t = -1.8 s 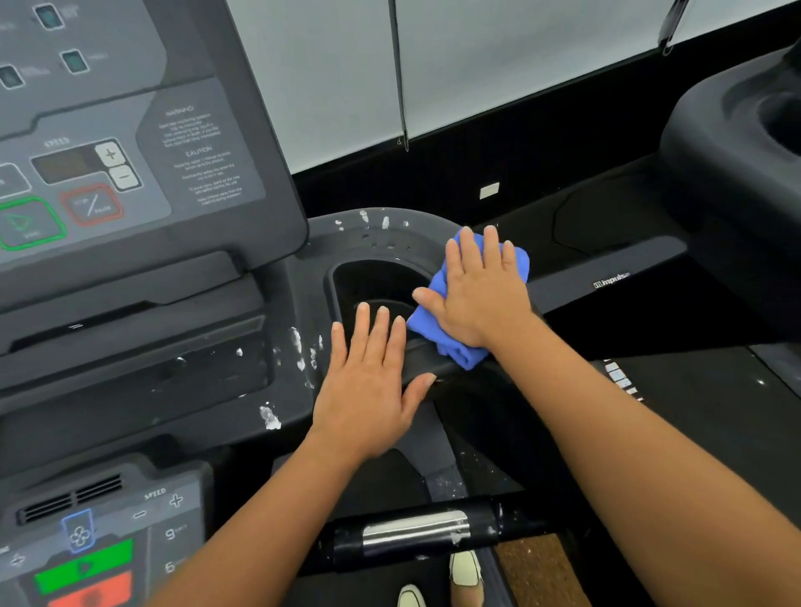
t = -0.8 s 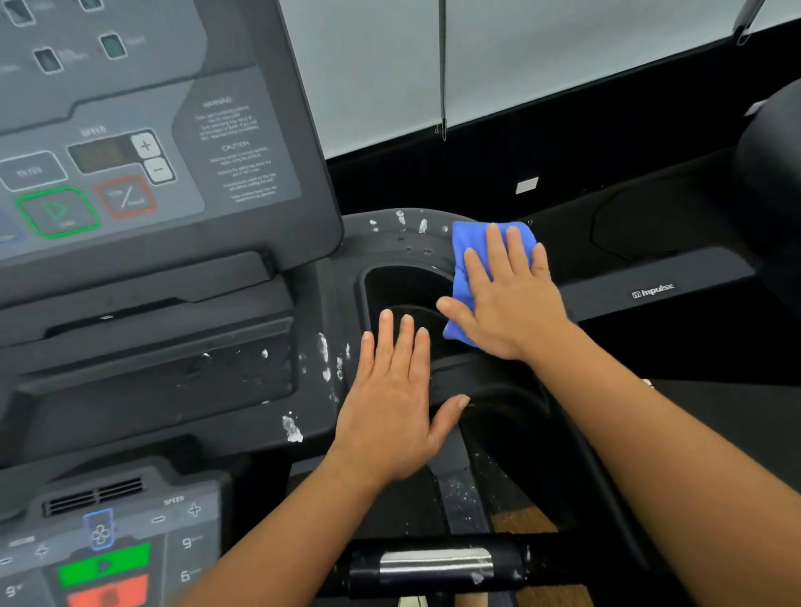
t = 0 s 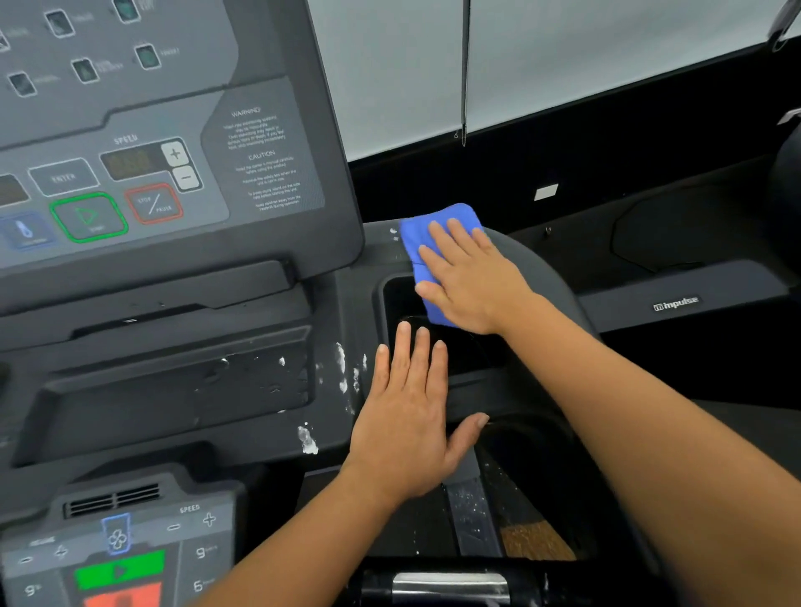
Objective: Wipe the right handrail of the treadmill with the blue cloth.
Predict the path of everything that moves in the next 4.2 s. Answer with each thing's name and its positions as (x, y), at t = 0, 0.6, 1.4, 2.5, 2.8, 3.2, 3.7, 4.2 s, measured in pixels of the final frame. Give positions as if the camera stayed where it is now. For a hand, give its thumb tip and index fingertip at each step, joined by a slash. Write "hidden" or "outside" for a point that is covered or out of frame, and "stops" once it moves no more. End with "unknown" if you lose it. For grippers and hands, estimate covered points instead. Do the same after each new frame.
blue cloth: (444, 257) (437, 245) (516, 306) (517, 303) (579, 411) (555, 368) (539, 322) (541, 366)
right hand: (421, 282)/(426, 239) (409, 257)/(428, 214) (487, 319)/(493, 285) (484, 317)/(490, 275) (539, 452)/(555, 395) (513, 395)/(533, 349) (503, 319)/(545, 280) (485, 430)/(522, 344)

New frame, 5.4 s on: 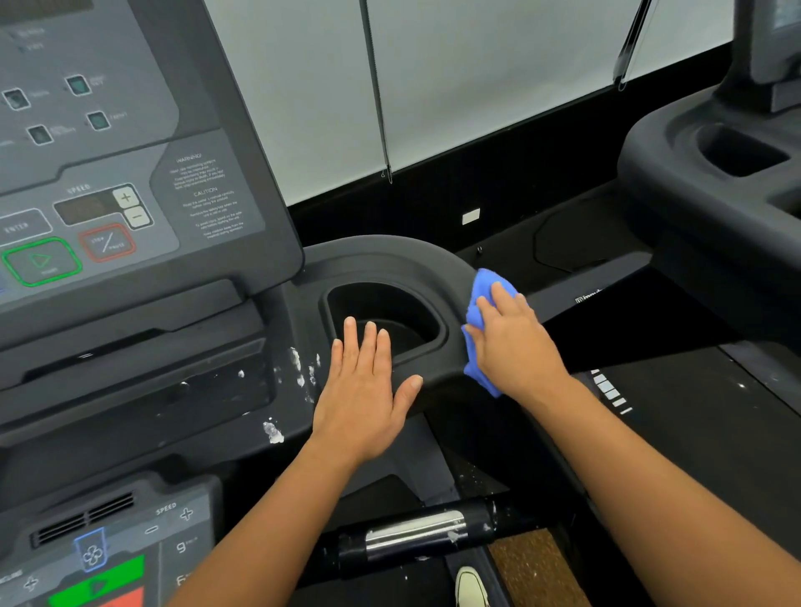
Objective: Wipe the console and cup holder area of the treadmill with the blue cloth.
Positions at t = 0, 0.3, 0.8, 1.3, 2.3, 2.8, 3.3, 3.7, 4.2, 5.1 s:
blue cloth: (491, 325) (423, 341) (385, 374) (380, 387) (360, 382) (387, 382) (359, 390) (319, 390) (317, 389) (318, 398)
left hand: (416, 375)/(381, 326) (408, 341)/(406, 312) (365, 369)/(364, 320) (402, 366)/(401, 333) (391, 348)/(359, 322) (412, 402)/(405, 364) (399, 401)/(357, 366) (364, 364)/(308, 334) (366, 364)/(316, 329) (378, 386)/(320, 365)
right hand: (471, 351)/(488, 330) (412, 352)/(410, 321) (412, 364)/(390, 311) (431, 352)/(417, 323) (424, 360)/(429, 305) (432, 362)/(426, 305) (419, 356)/(425, 305) (414, 356)/(425, 303) (390, 361)/(408, 327) (390, 362)/(405, 320)

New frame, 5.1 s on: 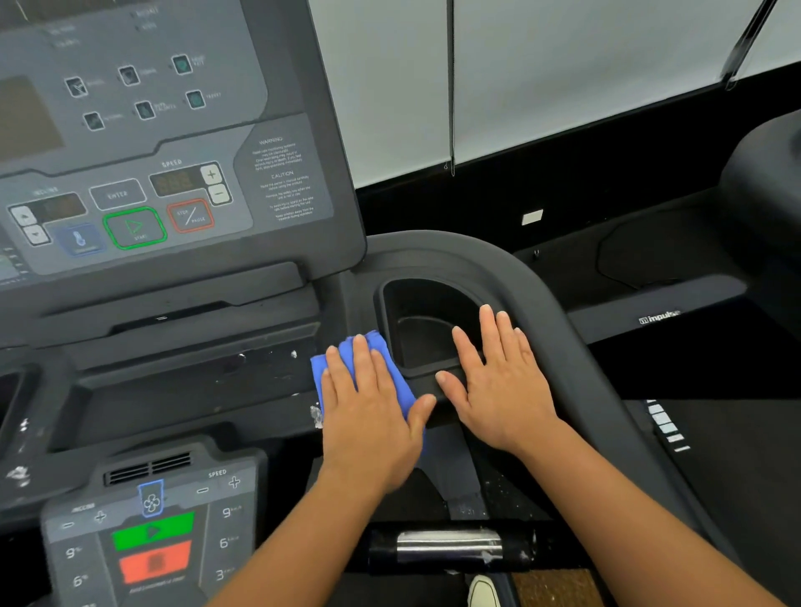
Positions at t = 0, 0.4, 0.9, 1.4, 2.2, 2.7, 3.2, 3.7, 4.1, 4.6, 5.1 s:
blue cloth: (365, 390) (367, 369) (337, 394) (356, 405) (343, 390) (334, 397) (331, 400) (347, 393) (366, 387) (362, 334) (338, 396)
left hand: (428, 389)/(370, 357) (423, 349)/(367, 311) (365, 383)/(326, 358) (396, 414)/(370, 372) (359, 353)/(313, 331) (350, 350)/(294, 340) (341, 358)/(294, 354) (376, 382)/(341, 352) (410, 362)/(373, 324) (408, 307)/(368, 276) (358, 378)/(326, 347)

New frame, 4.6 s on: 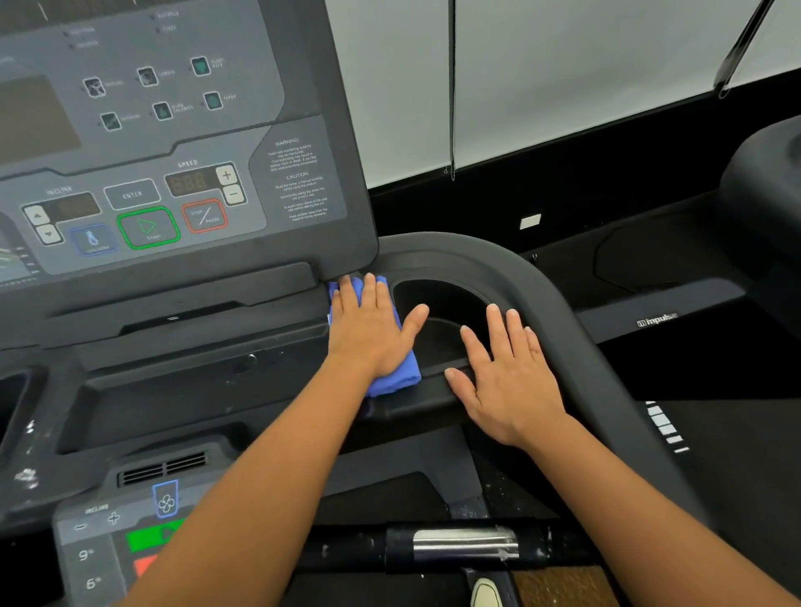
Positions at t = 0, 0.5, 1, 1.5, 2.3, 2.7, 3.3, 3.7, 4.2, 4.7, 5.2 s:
blue cloth: (373, 334) (351, 396) (380, 390) (381, 397) (512, 375) (515, 369) (459, 307) (496, 338) (407, 371) (400, 364) (424, 339)
left hand: (420, 307)/(378, 277) (372, 377)/(337, 347) (406, 361)/(383, 322) (409, 412)/(403, 345) (373, 358)/(362, 323) (370, 356)/(361, 322) (369, 358)/(361, 323) (370, 358)/(362, 323) (372, 362)/(360, 322) (372, 375)/(356, 349) (369, 371)/(355, 328)
right hand: (454, 366)/(466, 317) (456, 365)/(469, 316) (454, 367)/(466, 318) (393, 378)/(369, 331) (442, 355)/(459, 354) (432, 352)/(457, 361) (462, 327)/(439, 311) (495, 306)/(497, 301) (395, 346)/(398, 342) (397, 358)/(395, 351) (433, 349)/(428, 347)

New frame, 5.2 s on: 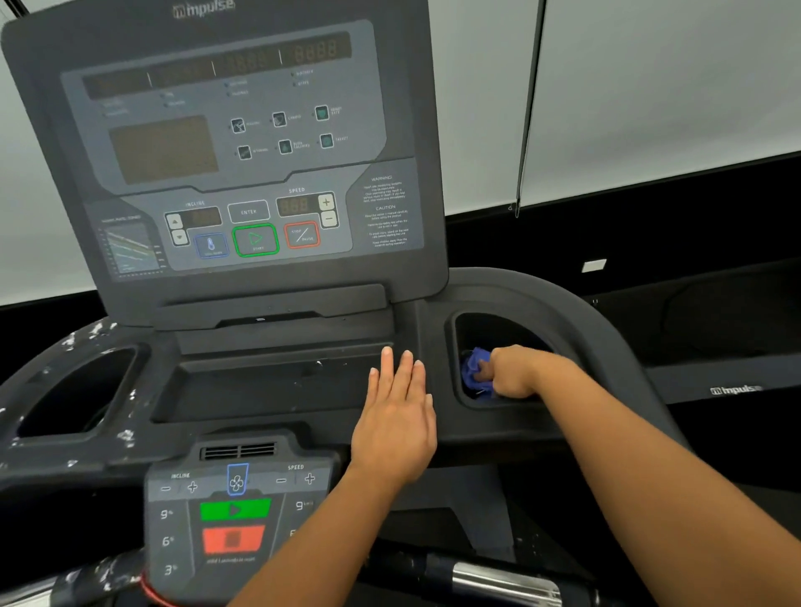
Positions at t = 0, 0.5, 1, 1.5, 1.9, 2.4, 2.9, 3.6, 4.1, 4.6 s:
blue cloth: (479, 372) (507, 362) (504, 412) (456, 383) (448, 408) (434, 392) (413, 408) (412, 379) (399, 386) (376, 396)
left hand: (429, 395)/(417, 352) (428, 396)/(417, 352) (429, 396)/(418, 352) (420, 428)/(396, 407) (414, 454)/(386, 441) (409, 442)/(392, 387) (381, 440)/(350, 384) (349, 417)/(328, 402) (347, 419)/(331, 410) (335, 434)/(311, 397)
right hand: (488, 382)/(482, 380) (527, 347)/(490, 339) (499, 404)/(504, 391) (451, 365)/(449, 347) (453, 409)/(454, 393) (415, 394)/(424, 349) (404, 443)/(395, 389) (381, 391)/(400, 341) (375, 410)/(385, 379) (362, 431)/(363, 408)

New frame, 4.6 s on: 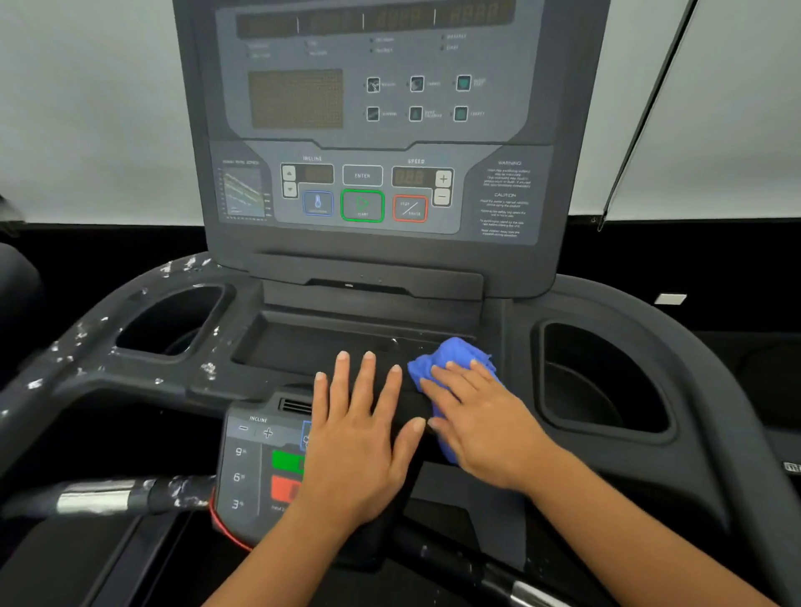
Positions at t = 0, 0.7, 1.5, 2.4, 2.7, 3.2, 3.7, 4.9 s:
blue cloth: (453, 388) (449, 402) (397, 388) (404, 367) (430, 381) (457, 386) (433, 369) (345, 351)
left hand: (413, 417)/(390, 373) (381, 419)/(346, 367) (345, 396)/(327, 370) (331, 378)/(324, 359) (329, 376)/(329, 357) (326, 374)/(329, 351) (329, 375)/(328, 360) (315, 387)/(304, 391)
right hand: (436, 420)/(435, 396) (440, 388)/(418, 371) (387, 389)/(369, 377) (383, 363)/(386, 329) (399, 375)/(417, 348) (444, 385)/(455, 382) (406, 382)/(421, 369) (334, 364)/(312, 348)

